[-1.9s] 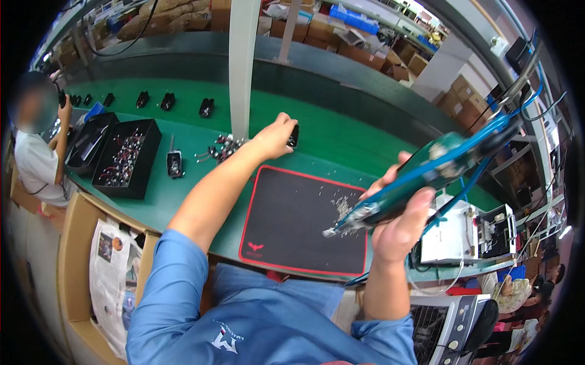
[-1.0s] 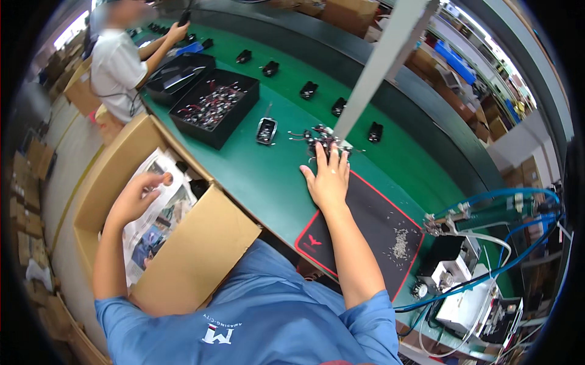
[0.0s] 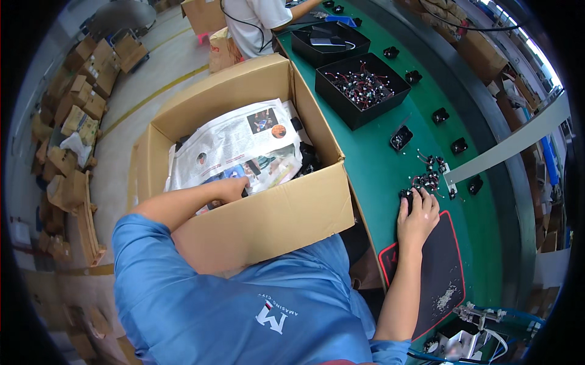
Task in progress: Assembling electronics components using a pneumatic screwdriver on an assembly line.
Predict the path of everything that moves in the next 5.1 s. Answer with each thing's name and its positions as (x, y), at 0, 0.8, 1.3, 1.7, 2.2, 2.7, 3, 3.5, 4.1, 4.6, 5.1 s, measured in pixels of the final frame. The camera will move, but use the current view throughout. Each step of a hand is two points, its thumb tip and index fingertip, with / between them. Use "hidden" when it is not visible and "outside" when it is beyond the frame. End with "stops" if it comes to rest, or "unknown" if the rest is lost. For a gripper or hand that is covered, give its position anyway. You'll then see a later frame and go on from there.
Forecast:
green pneumatic screwdriver: (516, 327) (516, 327) (516, 327) (516, 327) (516, 327) (516, 327) (516, 327) (516, 327) (524, 314) (514, 319) (496, 316)
black plastic housing: (244, 192) (376, 222) (383, 216) (385, 222) (414, 274) (409, 282) (408, 284) (409, 283) (412, 279) stops
small wired component: hidden (416, 203) (412, 193) (432, 218) (411, 301) (410, 298) (408, 289) (405, 285) stops
left hand: (246, 210)/(247, 187) (371, 202)/(386, 201) (385, 219)/(393, 198) (392, 211)/(398, 211) (415, 272)/(427, 267) (388, 291)/(424, 281) (389, 291)/(425, 283) (391, 289)/(425, 282) (393, 292)/(412, 278) (395, 293)/(406, 279) (396, 294)/(406, 281)
right hand: (404, 200)/(415, 189) (422, 200)/(423, 200) (411, 191)/(417, 188) (432, 220)/(437, 217) (406, 297)/(418, 299) (406, 300)/(413, 299) (402, 293)/(409, 293) (402, 290)/(407, 289) (523, 314)/(525, 295) unknown

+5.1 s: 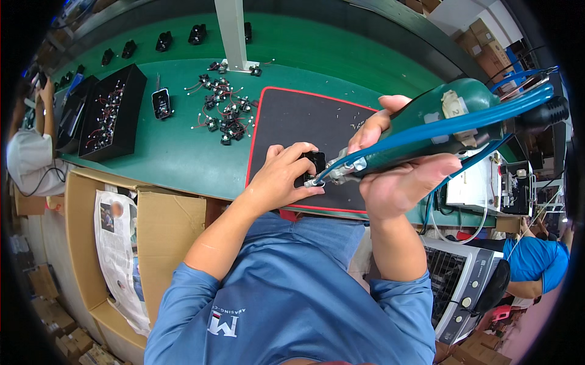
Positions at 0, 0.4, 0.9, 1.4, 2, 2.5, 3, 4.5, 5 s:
green pneumatic screwdriver: (425, 126) (423, 122) (422, 115) (417, 120) (473, 100) (475, 66) stops
black plastic housing: (312, 169) (311, 169) (311, 175) (310, 175) (309, 170) (284, 42) (253, 35) stops
small wired component: hidden hidden hidden hidden hidden hidden hidden (266, 99) (323, 173)
left hand: (318, 193)/(309, 176) (316, 194)/(310, 174) (317, 197)/(316, 159) (317, 197)/(316, 158) (313, 193)/(319, 145) (279, 59)/(285, 33) (159, 143)/(168, 125) (176, 299)/(178, 285) (108, 262)/(112, 254)
right hand: (468, 178)/(380, 94) (457, 167)/(376, 96) (462, 165)/(369, 89) (454, 171)/(366, 93) (528, 147)/(450, 43) (449, 171)/(492, 139) (271, 97)/(267, 91) (260, 104)/(257, 86) (305, 177)/(315, 163)

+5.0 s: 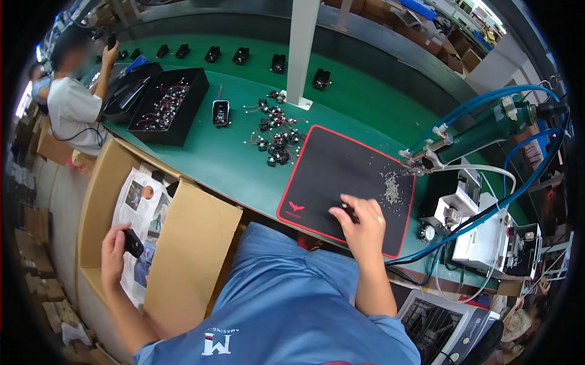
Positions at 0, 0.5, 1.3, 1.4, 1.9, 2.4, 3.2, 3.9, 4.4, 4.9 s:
green pneumatic screwdriver: (484, 130) (484, 130) (484, 130) (484, 130) (484, 130) (480, 150) (445, 181) (478, 172) (441, 167) (466, 164)
black plastic housing: (133, 243) (339, 204) stops
small wired component: (348, 210) (355, 230) (344, 217) (344, 217) stops
left hand: (122, 232)/(128, 227) (339, 194)/(346, 187) (337, 227)/(354, 193) (336, 229)/(355, 196) (338, 230)/(355, 197) (340, 229)/(338, 210) (342, 230)/(337, 211) (339, 231)/(346, 197) stops
right hand: (332, 211)/(344, 200) (349, 234)/(357, 224) (345, 222)/(348, 218) (345, 223)/(348, 219) (344, 222)/(347, 214) (506, 155)/(472, 117) (464, 217)/(414, 151) (527, 219)/(456, 120) (462, 205)/(404, 143) (514, 203)/(448, 117)

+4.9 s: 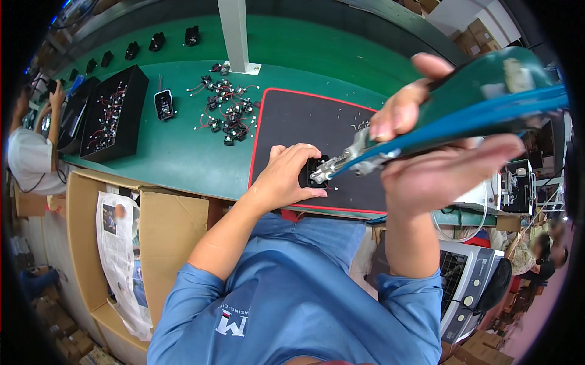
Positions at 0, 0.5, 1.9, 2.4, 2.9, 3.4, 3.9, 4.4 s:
green pneumatic screwdriver: (457, 108) (416, 113) (478, 93) (479, 92) (475, 91) (470, 85) (456, 74) (456, 99)
black plastic housing: (314, 172) (313, 174) (340, 174) (340, 174) (340, 174) (340, 174) (340, 174) (321, 176)
left hand: (322, 196)/(319, 156) (322, 197)/(319, 157) (433, 180)/(437, 117) (435, 177)/(432, 107) (435, 178)/(434, 112) (429, 170)/(432, 108) (306, 197)/(321, 134) (322, 190)/(326, 148)
right hand: (525, 158)/(424, 53) (450, 156)/(365, 90) (369, 168)/(378, 161) (370, 165)/(380, 163) (366, 169)/(379, 162) (362, 152)/(366, 145) (480, 66)/(457, 46) (502, 131)/(430, 57)

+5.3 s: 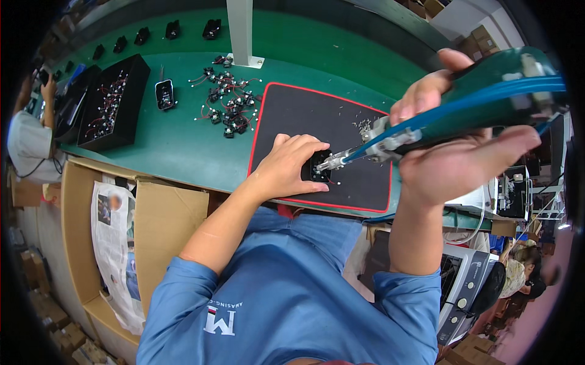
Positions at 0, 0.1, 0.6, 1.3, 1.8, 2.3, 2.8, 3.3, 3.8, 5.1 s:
green pneumatic screwdriver: (462, 105) (447, 100) (421, 110) (509, 106) (473, 83) stops
black plastic housing: (317, 166) (318, 166) (317, 167) (321, 96) (277, 64) (236, 38) stops
small wired component: (319, 173) (320, 174) (319, 175) (316, 105) hidden hidden hidden hidden hidden hidden
newspaper sheet: (115, 246) (115, 246) (115, 246) (115, 246) (115, 246) (115, 246) (122, 266) hidden (70, 308) outside
left hand: (322, 190)/(327, 146) (322, 191)/(327, 146) (325, 192)/(329, 148) (317, 119)/(324, 78) (283, 52)/(303, 24) (119, 245)/(110, 237) (100, 246)/(96, 242) unknown
right hand: (535, 162)/(440, 51) (507, 142)/(409, 61) (466, 152)/(379, 85) (535, 140)/(483, 67) (407, 186)/(435, 148) (240, 193)/(237, 183) (225, 214)/(220, 206) (88, 236)/(92, 213) (110, 224)/(105, 209) (141, 335)/(119, 352)

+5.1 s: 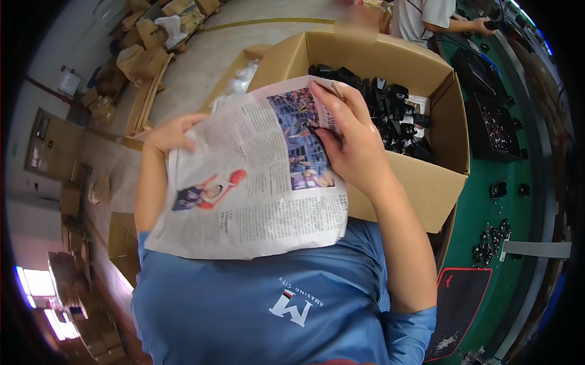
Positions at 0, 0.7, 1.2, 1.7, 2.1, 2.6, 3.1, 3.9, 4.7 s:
newspaper sheet: (251, 173) (183, 191) (176, 199) (195, 199) (220, 191) (270, 200) hidden hidden hidden
left hand: (195, 135)/(222, 114) (178, 210)/(176, 211) (223, 201)/(215, 201) (218, 205)/(213, 204) (245, 187)/(242, 181) (340, 131)/(360, 116) (331, 131)/(335, 128) (328, 136)/(337, 132) (457, 188)/(486, 175)
right hand: (325, 129)/(317, 85) (422, 141)/(425, 119) (416, 166)/(415, 151) (431, 196)/(431, 187) (430, 230)/(433, 223) (418, 290)/(422, 287) (441, 298)/(446, 295) (474, 248)/(478, 245) (464, 240)/(466, 235)

